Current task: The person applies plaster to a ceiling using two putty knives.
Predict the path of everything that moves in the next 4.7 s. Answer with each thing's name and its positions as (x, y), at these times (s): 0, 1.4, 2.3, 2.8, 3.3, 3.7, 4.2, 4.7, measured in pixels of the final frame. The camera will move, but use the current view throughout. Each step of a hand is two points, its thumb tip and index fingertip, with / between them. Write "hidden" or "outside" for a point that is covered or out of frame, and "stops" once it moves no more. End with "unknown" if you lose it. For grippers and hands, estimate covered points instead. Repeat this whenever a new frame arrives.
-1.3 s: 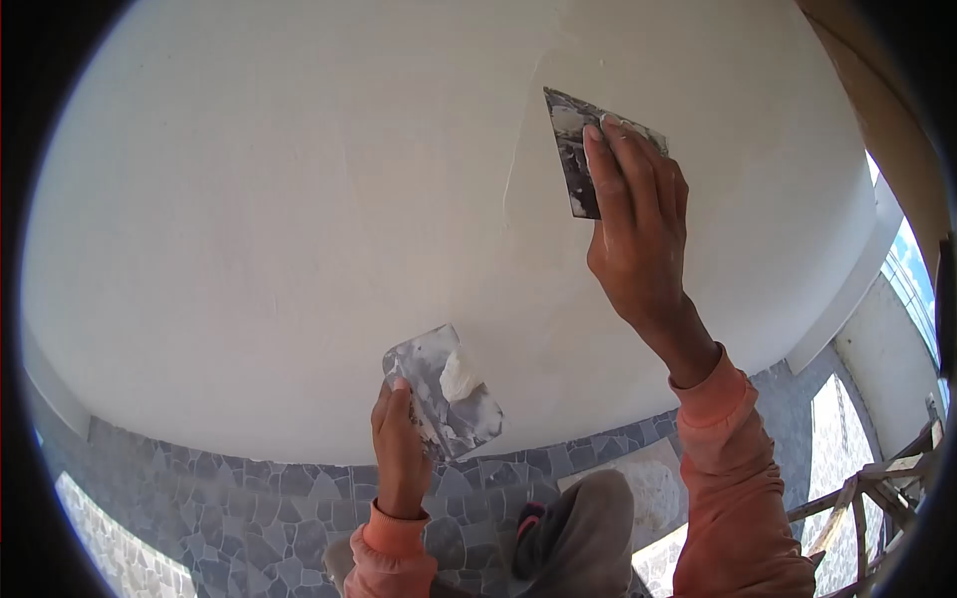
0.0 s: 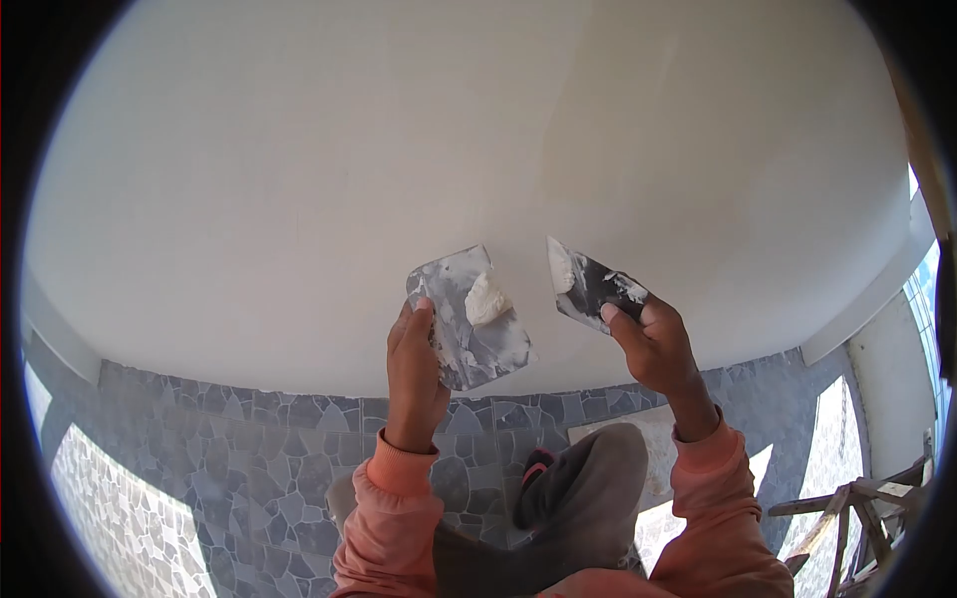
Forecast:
small dark putty knife: (595, 287) outside (616, 205) outside (609, 195) (764, 70) (671, 133) (647, 199)
right hand: (612, 312)/(593, 282) (743, 24)/outside (629, 219)/(622, 177) (730, 28)/(738, 1) (607, 215)/(601, 179) (761, 106)/(767, 59) (669, 163)/(670, 118) (656, 235)/(658, 185)

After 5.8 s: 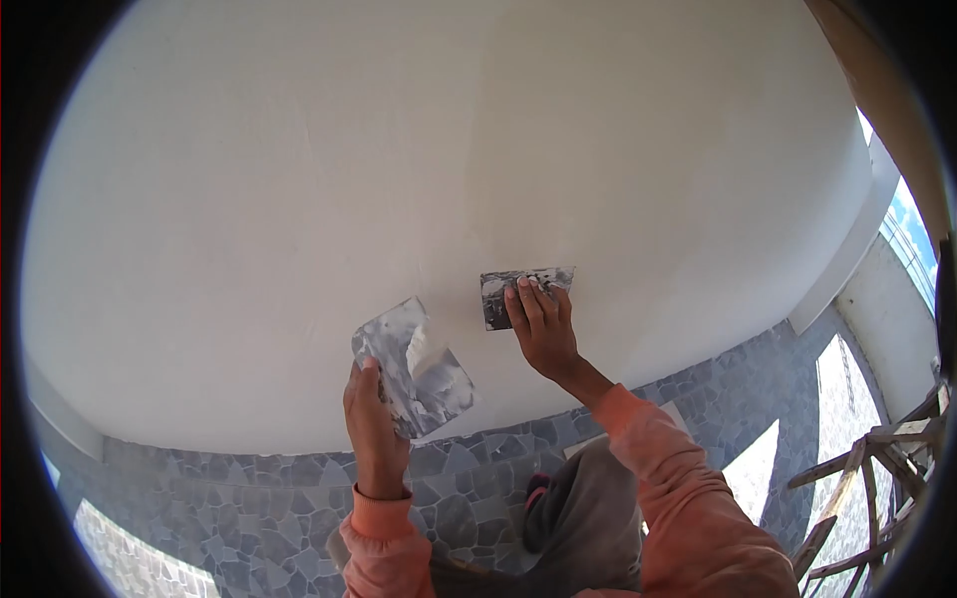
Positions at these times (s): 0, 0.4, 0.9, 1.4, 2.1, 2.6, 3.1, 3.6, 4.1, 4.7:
large light gray putty knife: (414, 369) (412, 367) (411, 367) (412, 368) (448, 366) (436, 363) (486, 366) (507, 365) (518, 377) (517, 358)
small dark putty knife: (523, 296) (567, 116) (527, 165) (512, 319) (481, 406) (584, 373) (530, 407) (544, 389) (554, 384) (556, 379)
left hand: (367, 361)/(387, 343) (368, 360)/(388, 340) (366, 359)/(384, 339) (367, 360)/(386, 341) (423, 378)/(449, 357) (392, 359)/(406, 337) (464, 407)/(458, 378) (495, 396)/(496, 360) (505, 444)/(517, 361) (485, 418)/(513, 364)
right hand: (523, 316)/(514, 290) (579, 150)/(564, 104) (527, 190)/(512, 155) (518, 337)/(504, 310) (514, 431)/(477, 413) (599, 397)/(587, 372) (545, 414)/(534, 418) (559, 392)/(551, 400) (571, 379)/(566, 395) (576, 374)/(562, 364)

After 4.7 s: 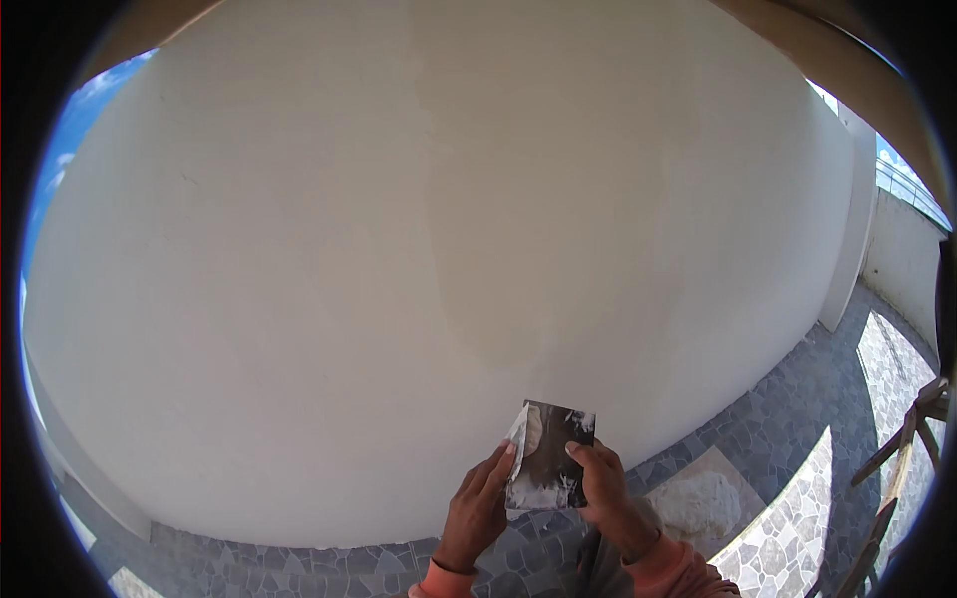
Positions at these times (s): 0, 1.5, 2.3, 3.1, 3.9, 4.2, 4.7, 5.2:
large light gray putty knife: (517, 441) (444, 456) (418, 458) (424, 457) stops
small dark putty knife: (553, 453) (545, 342) (563, 364) (508, 444) (577, 329) (552, 329) (542, 415) (531, 465)
left hand: (500, 491)/(511, 446) (415, 464)/(420, 443) (410, 477)/(385, 458) (405, 466)/(392, 450) (416, 480)/(393, 459) (427, 481)/(394, 458) stops
right hand: (569, 446)/(558, 440) (549, 376)/(548, 337) (568, 388)/(561, 356) (514, 454)/(496, 440) (592, 353)/(575, 326) (578, 350)/(545, 326) (550, 423)/(530, 411) (542, 476)/(527, 460)

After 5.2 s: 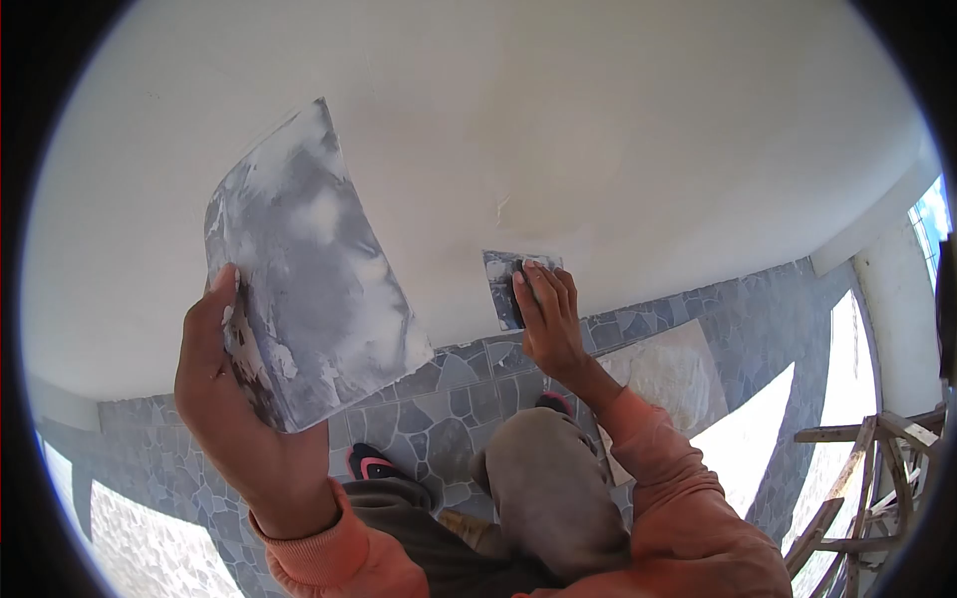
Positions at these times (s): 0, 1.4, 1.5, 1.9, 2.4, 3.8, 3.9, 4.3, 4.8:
large light gray putty knife: (311, 272) (297, 287) (296, 284) (292, 283) (294, 278) (303, 277) (303, 278) (295, 279) (295, 282)
small dark putty knife: (519, 287) (588, 239) (663, 183) (562, 217) (679, 184) (514, 270) (571, 239) (653, 127) (500, 263)
left hand: (310, 327)/(241, 263) (300, 336)/(235, 283) (303, 339)/(236, 286) (300, 337)/(231, 276) (308, 336)/(231, 275) (321, 337)/(244, 272) (317, 337)/(242, 274) stops
right hand: (531, 308)/(517, 278) (595, 279)/(594, 228) (657, 231)/(671, 171) (558, 244)/(562, 206) (658, 223)/(685, 182) (533, 295)/(523, 253) (574, 284)/(586, 226) (632, 181)/(664, 120) (519, 293)/(506, 246)

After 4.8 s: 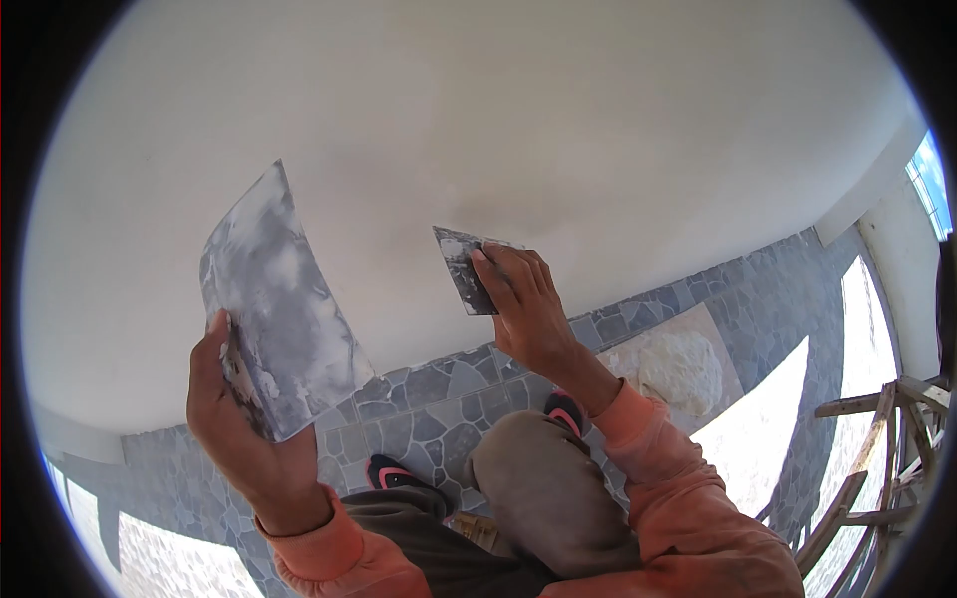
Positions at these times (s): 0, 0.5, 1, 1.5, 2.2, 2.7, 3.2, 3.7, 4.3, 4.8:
small dark putty knife: (476, 269) (666, 157) (510, 282) (667, 175) (552, 202) (536, 115) (493, 271) (527, 38) (480, 293) (522, 27)
left hand: (295, 352)/(229, 308) (290, 354)/(231, 309) (304, 351)/(240, 303) (303, 357)/(238, 307) (312, 351)/(241, 307) (300, 354)/(240, 310) (263, 348)/(229, 312) (233, 339)/(232, 299) (284, 355)/(227, 314) (224, 337)/(231, 300)
right hand: (500, 296)/(477, 252) (654, 193)/(668, 145) (528, 306)/(510, 269) (657, 206)/(671, 171) (568, 248)/(563, 187) (549, 144)/(511, 99) (514, 293)/(482, 263) (548, 78)/(506, 19) (496, 306)/(472, 278) (535, 76)/(507, 11)

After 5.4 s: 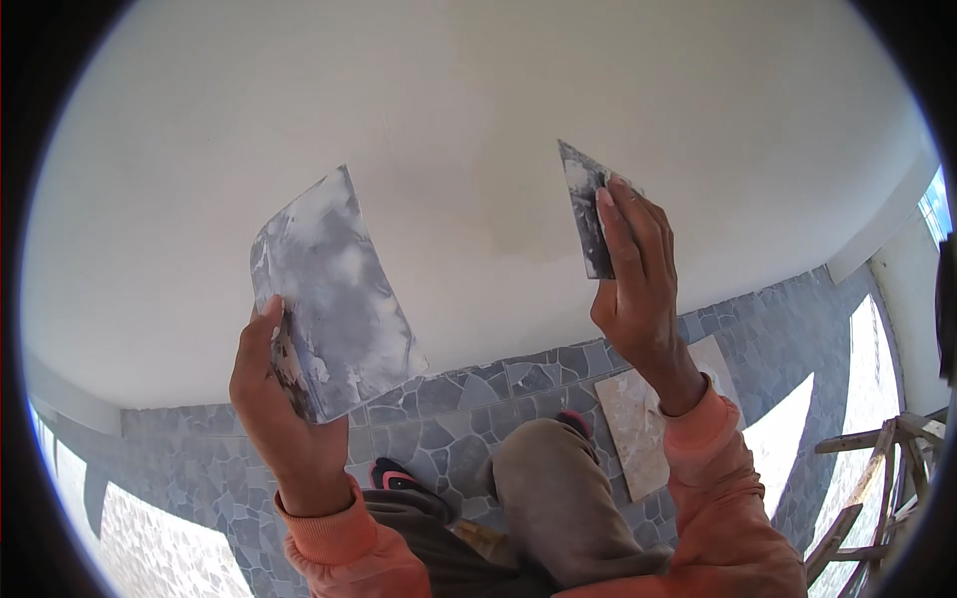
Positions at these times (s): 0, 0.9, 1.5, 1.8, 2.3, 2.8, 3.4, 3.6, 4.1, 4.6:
large light gray putty knife: (332, 299) (349, 294) (345, 295) (343, 296) (347, 294) (352, 294) (449, 308) (502, 327) (498, 343) (486, 350)
small dark putty knife: (595, 209) (538, 303) (622, 126) (532, 257) (704, 207) (593, 248) (660, 267) (716, 325) (602, 351) (613, 310)
left hand: (340, 341)/(282, 298) (362, 340)/(300, 292) (331, 334)/(298, 293) (344, 340)/(297, 296) (358, 348)/(301, 291) (365, 344)/(304, 289) (404, 320)/(413, 278) (449, 308)/(488, 291) (483, 318)/(518, 304) (456, 326)/(485, 311)
right hand: (618, 247)/(602, 193) (554, 326)/(536, 294) (623, 170)/(628, 112) (531, 278)/(517, 245) (697, 236)/(710, 184) (590, 269)/(586, 233) (663, 308)/(654, 282) (682, 362)/(722, 279) (613, 395)/(598, 366) (629, 345)/(612, 302)

